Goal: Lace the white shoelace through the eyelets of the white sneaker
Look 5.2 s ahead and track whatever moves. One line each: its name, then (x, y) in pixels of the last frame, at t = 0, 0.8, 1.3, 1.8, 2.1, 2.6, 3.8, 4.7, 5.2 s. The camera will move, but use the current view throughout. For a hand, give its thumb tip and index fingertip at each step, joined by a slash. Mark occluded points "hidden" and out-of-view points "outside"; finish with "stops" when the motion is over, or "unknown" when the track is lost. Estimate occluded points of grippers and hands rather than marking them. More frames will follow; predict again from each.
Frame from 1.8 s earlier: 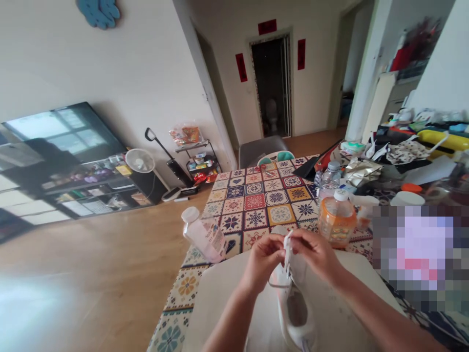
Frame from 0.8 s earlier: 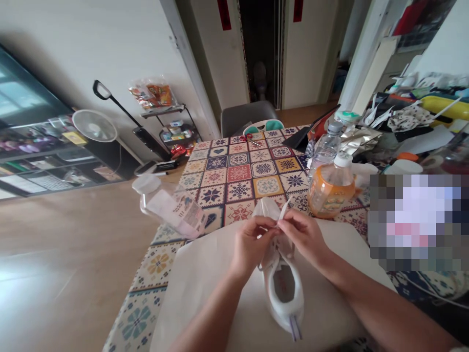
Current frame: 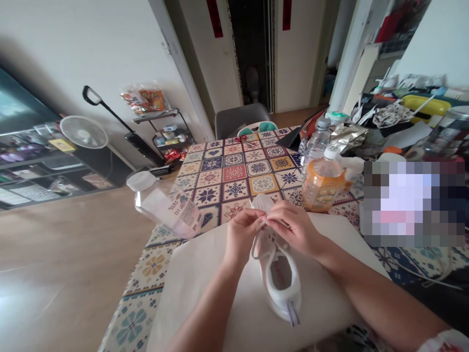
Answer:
white sneaker: (276, 261) (276, 261) (276, 261) (270, 234) (270, 243) stops
left hand: (270, 218)/(264, 217) (243, 234)/(248, 214) (266, 248)/(260, 272) (254, 241)/(253, 249) (255, 249)/(255, 252) (253, 241)/(251, 249) (256, 235)/(260, 243) (265, 238)/(264, 243) (270, 238)/(263, 223)
right hand: (270, 223)/(267, 224) (310, 218)/(312, 222) (278, 248)/(291, 244) (274, 230)/(281, 228) (279, 238)/(284, 238) (295, 235)/(297, 236) (288, 249)/(290, 246) (278, 222)/(279, 231) (265, 228)/(269, 225)

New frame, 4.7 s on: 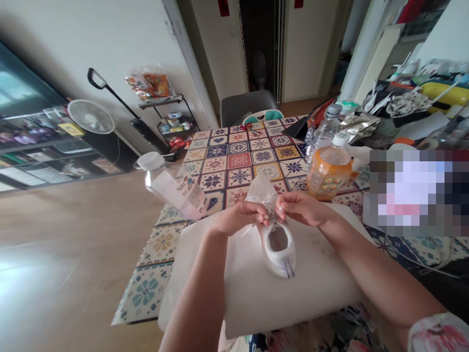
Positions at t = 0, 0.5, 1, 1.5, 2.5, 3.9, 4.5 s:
white shoelace: (270, 217) (271, 213) (271, 213) (269, 215) (270, 216) (271, 227) (270, 216)
left hand: (268, 220)/(267, 226) (273, 220)/(266, 207) (276, 219)/(266, 213) (275, 217)/(270, 209) (272, 212)/(265, 217) (273, 225)/(273, 228) (273, 217)/(269, 219)
right hand: (281, 206)/(282, 215) (269, 211)/(272, 210) (272, 207)/(274, 210) (272, 217)/(272, 214) (272, 223)/(279, 227) (272, 233)/(268, 218) (273, 222)/(280, 228)

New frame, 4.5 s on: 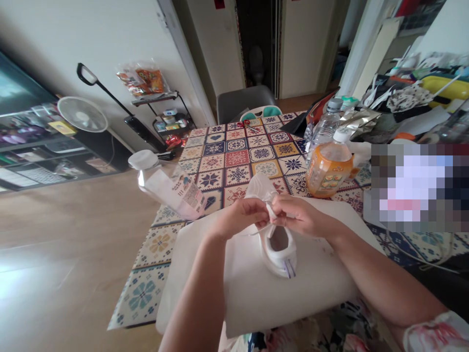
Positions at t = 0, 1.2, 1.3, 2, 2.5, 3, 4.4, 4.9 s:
white shoelace: (270, 215) (272, 216) (272, 214) (274, 217) (270, 213) (280, 206) (272, 214) (274, 218)
left hand: (273, 216)/(269, 218) (275, 225)/(270, 221) (276, 224)/(269, 221) (213, 195)/(222, 198) (281, 211)/(274, 207) (283, 212)/(276, 212) (238, 188)/(229, 196) (257, 213)/(251, 217)
right hand: (273, 222)/(280, 227) (279, 229)/(283, 228) (281, 228)/(286, 229) (336, 163)/(330, 172) (274, 213)/(267, 214) (282, 199)/(280, 206) (315, 174)/(318, 179) (288, 209)/(301, 217)

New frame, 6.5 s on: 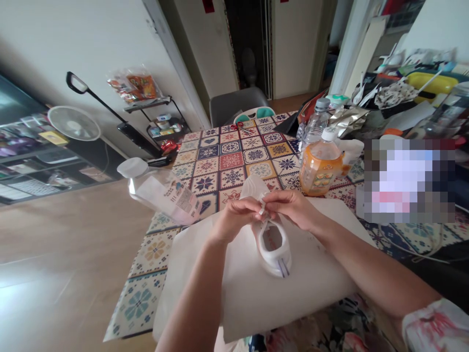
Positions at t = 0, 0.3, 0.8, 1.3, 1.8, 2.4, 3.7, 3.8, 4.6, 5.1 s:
left hand: (264, 217)/(261, 216) (268, 217)/(262, 206) (269, 218)/(257, 214) (269, 216)/(264, 213) (265, 213)/(259, 216) (258, 207)/(256, 211) (255, 222)/(254, 225) (240, 217)/(241, 224) (200, 236)/(195, 234) (256, 230)/(255, 231)
right hand: (264, 207)/(261, 205) (263, 217)/(267, 211) (265, 208)/(265, 203) (267, 218)/(266, 221) (267, 217)/(271, 222) (272, 238)/(280, 243) (270, 226)/(273, 224) (274, 227)/(277, 226) (314, 170)/(320, 191) (288, 182)/(289, 194)

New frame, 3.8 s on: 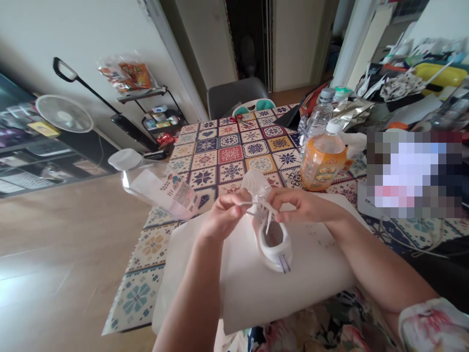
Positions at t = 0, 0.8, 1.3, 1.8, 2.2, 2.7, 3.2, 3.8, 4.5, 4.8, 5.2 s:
white shoelace: (262, 204) (263, 216) (268, 210) (267, 202) (266, 200) (277, 205) (270, 205) (262, 210) (266, 212) (266, 216) (266, 217)
left hand: (241, 212)/(241, 219) (198, 231)/(194, 229) (258, 226)/(256, 226) (274, 207)/(258, 203) (275, 207)/(270, 195) (281, 213)/(274, 212) (275, 210)/(270, 202) (271, 206)/(261, 205) (238, 191)/(238, 195) (243, 225)/(242, 231) (247, 234)/(243, 237)
right hand: (276, 222)/(279, 222) (320, 164)/(324, 185) (291, 176)/(291, 189) (271, 206)/(263, 205) (271, 201)/(266, 206) (279, 186)/(287, 200) (275, 190)/(275, 191) (269, 207)/(263, 208) (310, 169)/(310, 181) (303, 179)/(309, 188) (276, 203)/(295, 214)

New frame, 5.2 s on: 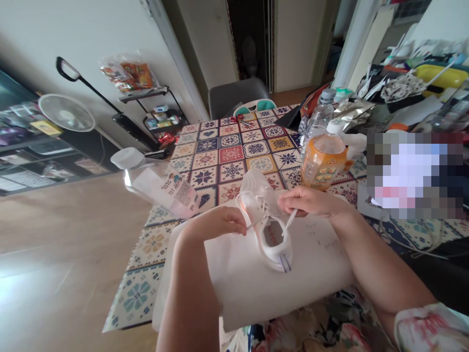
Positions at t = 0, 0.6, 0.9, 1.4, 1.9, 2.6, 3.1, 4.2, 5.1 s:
white shoelace: (266, 216) (266, 214) (266, 213) (266, 208) (267, 209) (265, 210) (264, 211) (264, 217) (291, 218)
left hand: (247, 233)/(243, 237) (255, 217)/(252, 221) (261, 210)/(262, 212) (269, 216)/(260, 203) (272, 215)/(260, 210) (268, 208)/(263, 207) (268, 207)/(262, 211) (261, 203)/(259, 207) (265, 207)/(263, 211)
right hand: (276, 203)/(295, 214) (292, 223)/(295, 221) (282, 202)/(276, 205) (264, 209)/(268, 204) (267, 202)/(268, 204) (266, 210)/(266, 213) (263, 210)/(265, 209) (270, 242)/(278, 240) (321, 222)/(304, 224)

